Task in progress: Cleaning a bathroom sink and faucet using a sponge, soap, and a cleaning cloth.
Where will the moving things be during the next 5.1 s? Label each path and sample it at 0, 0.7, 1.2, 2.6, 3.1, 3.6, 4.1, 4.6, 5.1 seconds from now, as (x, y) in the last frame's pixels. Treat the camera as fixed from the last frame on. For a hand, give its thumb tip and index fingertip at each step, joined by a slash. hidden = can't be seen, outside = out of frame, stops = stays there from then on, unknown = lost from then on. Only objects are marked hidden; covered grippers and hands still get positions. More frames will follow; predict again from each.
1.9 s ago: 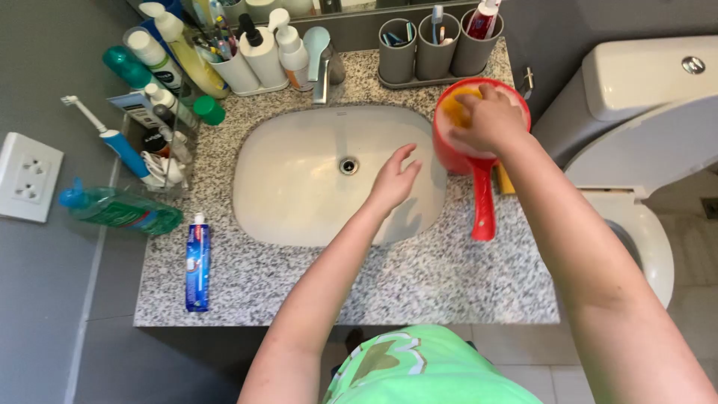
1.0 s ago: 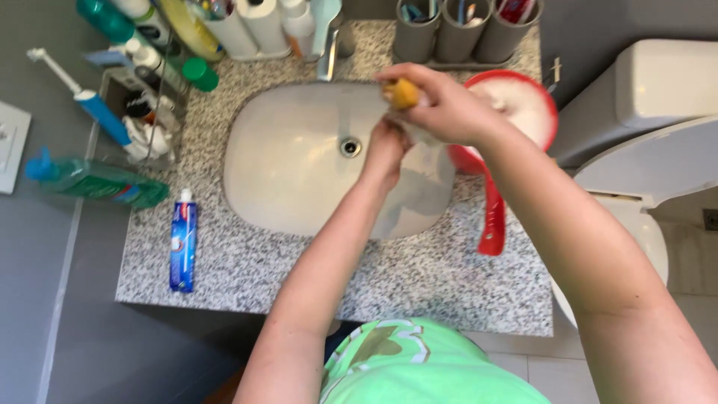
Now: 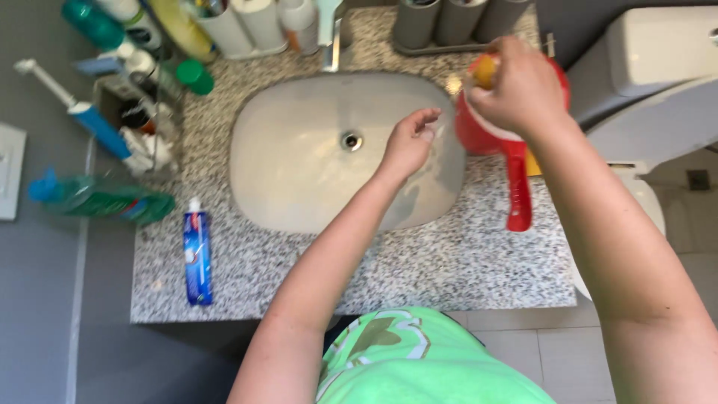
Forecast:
yellow flower-shaped sponge: (485, 72) (475, 66) (399, 212) (343, 164) (301, 144) (269, 125) (271, 102) (261, 184) (384, 201)
left hand: (431, 130)/(440, 110) (434, 139)/(435, 116) (294, 203)/(290, 209) (286, 200)/(286, 196) (290, 202)/(288, 200) (290, 198)/(289, 197) (287, 197)/(284, 193) (287, 196)/(286, 192) (280, 197)/(281, 195)
right hand: (468, 85)/(490, 58) (483, 73)/(494, 60) (393, 217)/(401, 218) (343, 160)/(342, 174) (299, 158)/(298, 154) (260, 131)/(271, 129) (267, 100)/(276, 93) (276, 135)/(262, 140) (377, 226)/(379, 222)

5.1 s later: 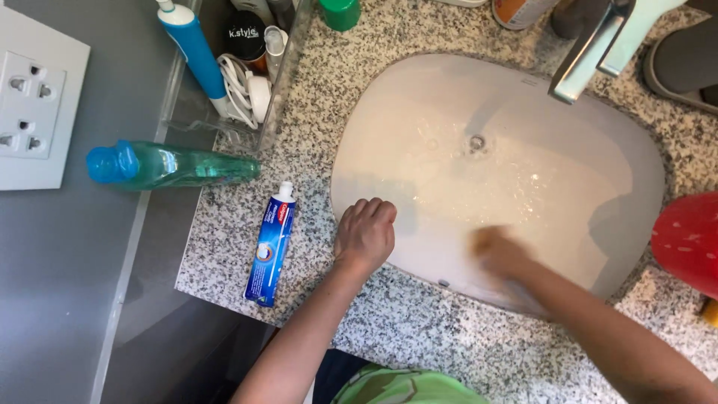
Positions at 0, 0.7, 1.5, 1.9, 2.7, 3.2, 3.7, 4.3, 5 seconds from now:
yellow flower-shaped sponge: (482, 241) (516, 196) (363, 152) (598, 115) (545, 162) (424, 171) (460, 151) (362, 177) (475, 165)
right hand: (464, 266)/(465, 259) (508, 198)/(520, 176) (356, 168)/(366, 144) (456, 73)/(476, 58) (533, 180)/(539, 170) (421, 179)/(414, 168) (457, 166)/(455, 151) (418, 131)/(418, 107) (452, 185)/(447, 175)

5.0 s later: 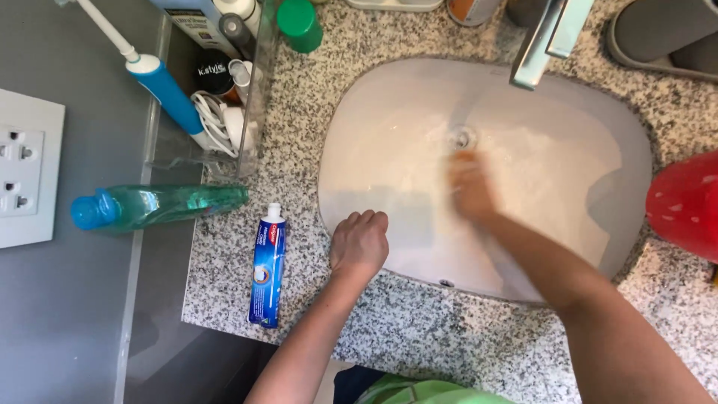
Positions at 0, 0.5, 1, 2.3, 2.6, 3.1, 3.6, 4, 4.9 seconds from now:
yellow flower-shaped sponge: (461, 166) (453, 162) (495, 198) outside outside (540, 260) (502, 240) (354, 173) (365, 94)
left hand: (377, 229)/(379, 232) (376, 232)/(377, 234) (374, 233)/(377, 238) (691, 253)/(657, 201) (590, 216)/(590, 193) (395, 234)/(393, 235) (371, 239)/(375, 227) (384, 206)/(384, 183) (374, 205)/(381, 187)
right hand: (441, 189)/(435, 180) (435, 169)/(423, 165) (464, 211)/(479, 188) outside outside (511, 264)/(520, 259) (478, 259)/(471, 244) (355, 193)/(350, 180) (346, 117)/(357, 92)

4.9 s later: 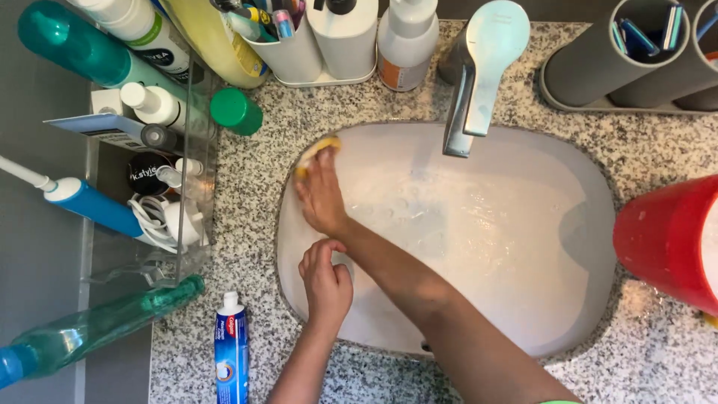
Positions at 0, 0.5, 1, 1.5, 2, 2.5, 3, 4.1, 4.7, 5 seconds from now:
yellow flower-shaped sponge: (316, 155) (497, 144) (391, 318) (472, 216) (474, 209) (468, 265) (459, 345) (390, 377) outside (527, 374)
left hand: (336, 268)/(341, 249) (337, 269)/(344, 256) (339, 267)/(345, 258) (344, 269)/(352, 264) (350, 269)/(355, 268) (349, 265)/(354, 265) (270, 368)/(265, 353) (275, 381)/(275, 363) outside outside
right hand: (301, 179)/(308, 155) (497, 172)/(492, 151) (394, 327)/(393, 315) (459, 224)/(465, 209) (458, 223)/(466, 201) (344, 307)/(336, 295) (436, 347)/(440, 329) (379, 393)/(375, 357) outside/(517, 393) (521, 391)/(531, 367)

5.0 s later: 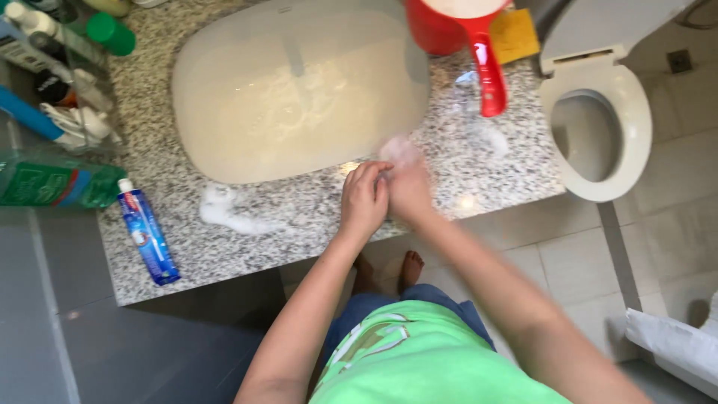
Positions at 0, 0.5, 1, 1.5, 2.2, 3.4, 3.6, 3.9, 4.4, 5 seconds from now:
yellow flower-shaped sponge: (399, 155) (431, 143) (429, 162) (429, 162) (429, 162) (474, 104) (446, 64) (412, 119) (336, 132) (229, 150)
red plastic water dipper: (460, 22) (460, 22) (460, 22) (460, 22) (460, 22) (410, 24) (370, 72) (314, 142) (228, 204) (199, 217)
yellow rectangular sponge block: (513, 36) (513, 36) (501, 30) outside outside stops
left hand: (380, 182)/(387, 169) (426, 168)/(431, 154) (505, 141)/(513, 117) (597, 34)/outside (595, 23)/outside (454, 93)/(448, 94) (426, 145)/(418, 145) (380, 203)/(372, 202) (287, 260)/(282, 258) (317, 236)/(319, 224)
right hand: (402, 172)/(403, 151) (425, 159)/(422, 136) (485, 60)/(510, 34) outside outside (478, 113)/(465, 110) (449, 86)/(449, 74) (413, 135)/(408, 118) (248, 208)/(238, 207) (248, 149)/(228, 138)

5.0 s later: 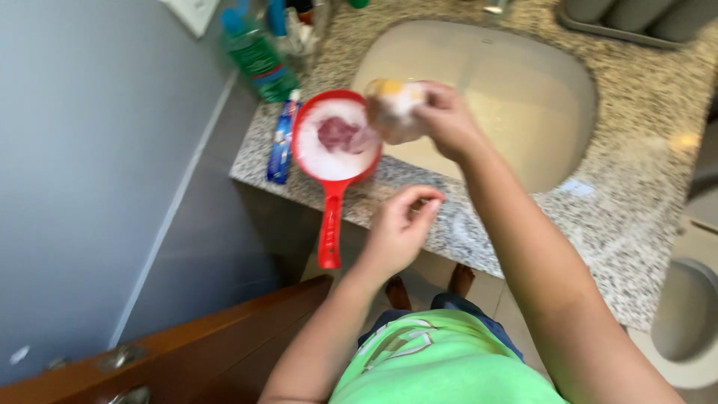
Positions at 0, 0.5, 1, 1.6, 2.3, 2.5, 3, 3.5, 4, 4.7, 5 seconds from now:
yellow flower-shaped sponge: (395, 107) (583, 178) (600, 146) (613, 97) (629, 141) (629, 141) (629, 141) (629, 141) (629, 141) (630, 91) (610, 113)
gray three-cup toothbrush holder: (634, 18) (634, 18) (634, 18) (634, 18) outside outside (603, 50) (467, 184) (456, 189) stops
left hand: (434, 204)/(438, 198) (544, 183)/(549, 164) (534, 143)/(537, 143) (545, 131)/(551, 135) (590, 17)/outside (590, 22)/outside (534, 101)/(508, 62) (423, 217)/(393, 189) (449, 257)/(425, 240) (593, 131)/(587, 114) (566, 108)/(556, 98)
right hand: (413, 113)/(404, 97) (578, 195)/(588, 174) (604, 151)/(588, 133) (612, 117)/(606, 103) (673, 19)/outside (666, 16)/outside (619, 86)/(644, 50) (498, 209)/(520, 163) (561, 196)/(565, 168) (624, 112)/(623, 92) (620, 123)/(618, 103)

